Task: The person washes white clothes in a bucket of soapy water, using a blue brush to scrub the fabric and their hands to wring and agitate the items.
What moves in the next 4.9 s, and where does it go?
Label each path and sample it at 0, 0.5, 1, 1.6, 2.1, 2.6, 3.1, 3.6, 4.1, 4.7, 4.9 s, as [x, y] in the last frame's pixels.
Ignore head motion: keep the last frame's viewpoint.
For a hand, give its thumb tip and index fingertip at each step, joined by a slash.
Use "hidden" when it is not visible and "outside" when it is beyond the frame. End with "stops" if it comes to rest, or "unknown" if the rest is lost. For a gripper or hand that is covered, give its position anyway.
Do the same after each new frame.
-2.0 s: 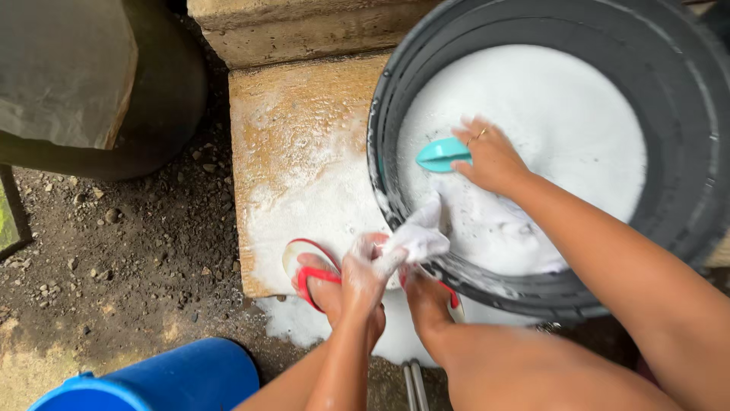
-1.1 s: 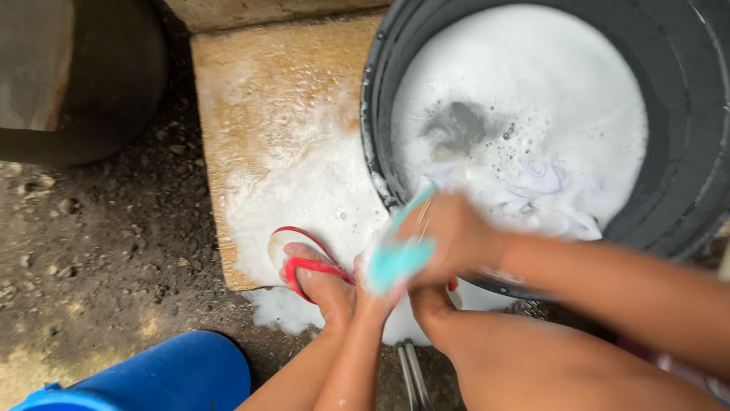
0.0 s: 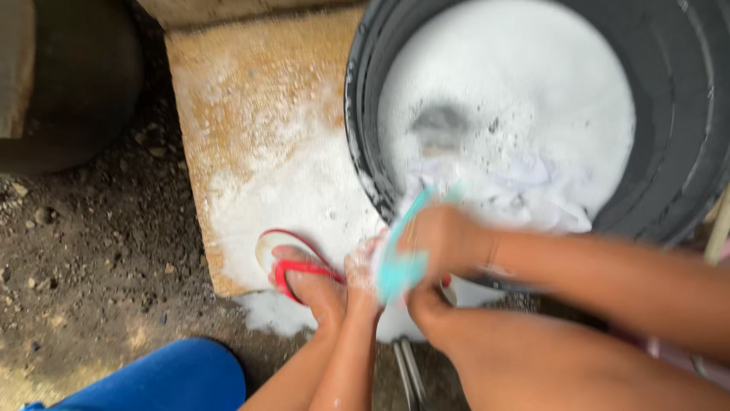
turquoise scrub brush: [404, 253] [485, 159] [390, 273] [414, 209] [431, 233] [479, 181] [429, 228] [436, 229] [422, 242] [416, 226] [433, 235]
white sock: [379, 260] [409, 227] [423, 209] [419, 258] [414, 258] [426, 234] [414, 195] [415, 240] [411, 205] [426, 259] [412, 243]
left hand: [403, 248]/[401, 243] [382, 251]/[375, 240] [387, 245]/[388, 237] [393, 262]/[391, 241] [397, 253]/[397, 242] [415, 272]/[420, 263] [412, 257]/[405, 255] [406, 254]/[401, 258] [407, 257]/[403, 260] [407, 253]/[391, 248] [404, 253]/[395, 245]
right hand: [418, 284]/[405, 253] [467, 164]/[476, 146] [397, 323]/[385, 267] [411, 247]/[410, 201] [425, 262]/[422, 225] [463, 177]/[469, 159] [436, 239]/[429, 233] [434, 262]/[424, 220] [427, 261]/[424, 226] [421, 260]/[410, 235] [429, 264]/[422, 227]

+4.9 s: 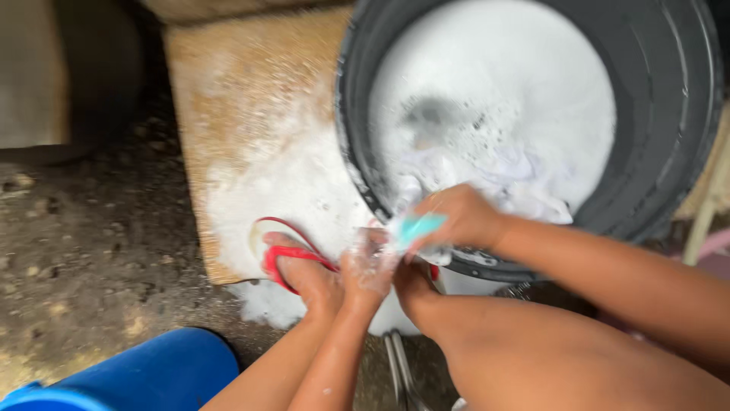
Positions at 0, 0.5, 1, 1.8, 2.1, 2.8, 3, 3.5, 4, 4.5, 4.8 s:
turquoise scrub brush: [419, 227] [459, 195] [506, 218] stops
white sock: [401, 237] [508, 172] [457, 143] [493, 172] [478, 188] [447, 214] [433, 215] [428, 227] [423, 228] [437, 229] [453, 215]
left hand: [394, 247]/[386, 239] [491, 160]/[493, 157] [434, 139]/[422, 111] [495, 188]/[496, 185] [461, 214]/[453, 213] [423, 198]/[419, 197] [438, 206]/[427, 207] [409, 219]/[399, 209] [411, 227]/[403, 224] [424, 244]/[411, 232] [447, 221]/[441, 206]
right hand: [415, 254]/[409, 220] [458, 156]/[448, 139] [516, 124]/[489, 130] [505, 154]/[479, 154] [483, 171]/[464, 162] [458, 216]/[469, 208] [451, 221]/[456, 218] [440, 233]/[440, 208] [437, 227]/[438, 209] [447, 226]/[439, 209] [457, 221]/[466, 202]

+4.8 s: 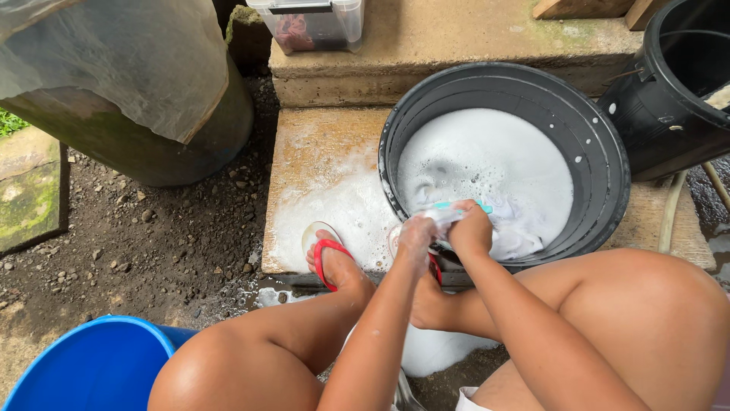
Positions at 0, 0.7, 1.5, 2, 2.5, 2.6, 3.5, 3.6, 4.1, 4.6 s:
turquoise scrub brush: [462, 208] [462, 208] [462, 208] [462, 208] [462, 208] [462, 208] [462, 208] [437, 193] [449, 174] [392, 174]
white sock: [440, 219] [427, 218] [418, 207] [408, 213] [435, 198] [432, 190] [403, 209] [402, 206] [403, 202] [404, 220]
left hand: [436, 223]/[434, 215] [433, 225]/[421, 210] [408, 204]/[396, 196] [381, 199]/[384, 202] [407, 204]/[421, 187] [395, 196]/[419, 175] [377, 202]/[399, 209] [379, 199]/[400, 204] [395, 199]/[392, 197] [393, 212]/[388, 206]
right hand: [442, 221]/[449, 210] [442, 221]/[440, 205] [426, 214]/[441, 200] [418, 227]/[423, 216] [448, 173]/[430, 176] [444, 168]/[428, 183] [437, 193]/[442, 192] [441, 209]/[448, 200] [460, 189]/[459, 176] [390, 204]/[394, 178]

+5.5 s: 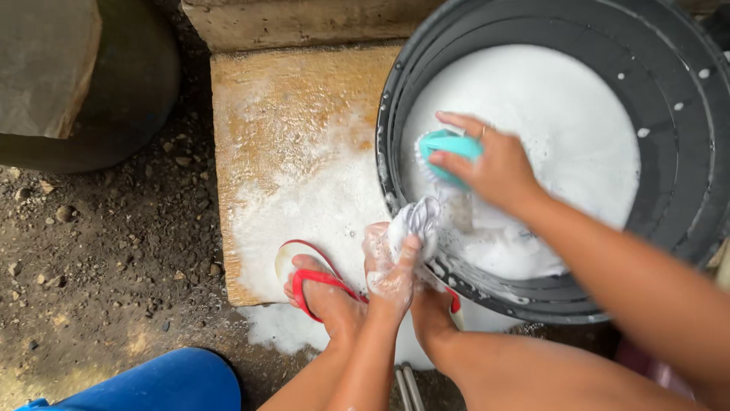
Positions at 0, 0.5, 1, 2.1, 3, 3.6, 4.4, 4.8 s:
turquoise scrub brush: [448, 156] [451, 204] [422, 246] [440, 201] [406, 270] [411, 234] [395, 298] [420, 250]
white sock: [415, 226] [417, 236] [390, 237] [409, 251] [388, 238] [382, 244] [393, 237] [388, 240]
left hand: [415, 238]/[397, 226] [393, 231]/[410, 215] [399, 242]/[399, 233] [400, 247]/[402, 233] [402, 242]/[397, 230] [397, 260]/[404, 244] [399, 245]/[405, 232] [396, 254]/[396, 233]
right hand: [438, 169]/[446, 129] [443, 219]/[444, 223] [411, 282]/[411, 244] [400, 295]/[403, 256] [408, 284]/[412, 251] [406, 283]/[409, 248] [408, 319]/[406, 296] [406, 310]/[405, 270]

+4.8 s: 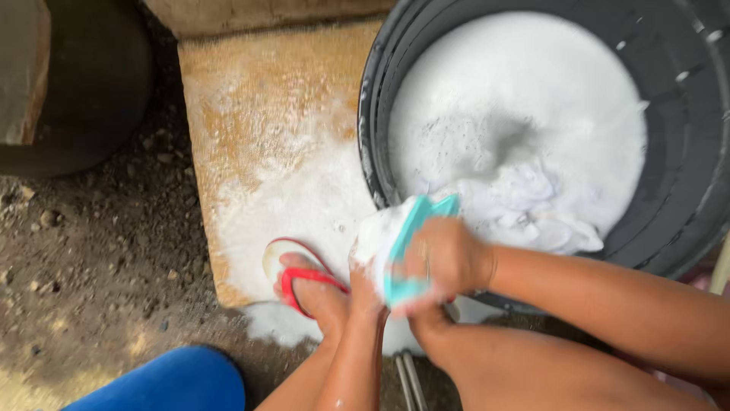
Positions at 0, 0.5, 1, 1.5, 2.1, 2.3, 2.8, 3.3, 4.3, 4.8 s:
turquoise scrub brush: [411, 249] [412, 245] [452, 191] [401, 277] [430, 218] [412, 241] [446, 178] [461, 191] [430, 203] [426, 197]
white sock: [379, 236] [373, 242] [389, 238] [390, 231] [394, 246] [384, 235] [404, 248] [404, 221] [397, 234] [404, 241]
left hand: [387, 251]/[386, 228] [382, 244]/[390, 231] [367, 238]/[378, 208] [403, 242]/[405, 224] [392, 232]/[407, 228] [390, 235]/[404, 231] [374, 231]/[404, 213] [370, 229]/[381, 210] [388, 247]/[378, 224] [398, 248]/[388, 223]
right hand: [398, 312]/[395, 271] [414, 294]/[412, 252] [444, 196]/[444, 159] [414, 304]/[412, 258] [425, 259]/[420, 235] [413, 288]/[405, 263] [426, 196]/[442, 168] [461, 194]/[460, 203] [421, 234]/[417, 203] [415, 229]/[415, 195]

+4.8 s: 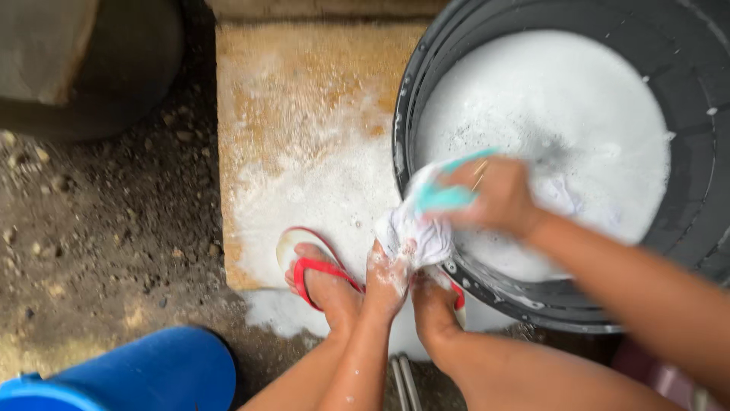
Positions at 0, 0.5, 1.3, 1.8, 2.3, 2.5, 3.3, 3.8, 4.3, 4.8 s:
turquoise scrub brush: [447, 188] [401, 273] [463, 174] [530, 159] [548, 151] [555, 154] [494, 149] [427, 216] [426, 218] [463, 177]
white sock: [415, 232] [409, 216] [424, 228] [454, 210] [449, 196] [447, 205] [401, 211] [407, 203] [401, 203] [415, 213]
left hand: [409, 238]/[400, 212] [416, 244]/[403, 213] [377, 231]/[370, 218] [404, 230]/[410, 229] [361, 222]/[372, 205] [348, 212]/[369, 206] [386, 217]/[386, 199] [423, 239]/[415, 213] [406, 235]/[409, 219] [384, 223]/[379, 207]
right hand: [432, 220]/[436, 185] [412, 288]/[408, 257] [468, 218]/[463, 221] [507, 172]/[514, 168] [530, 160]/[535, 171] [538, 152]/[536, 159] [475, 138]/[486, 116] [421, 256]/[424, 220] [424, 249]/[418, 225] [456, 211]/[451, 205]

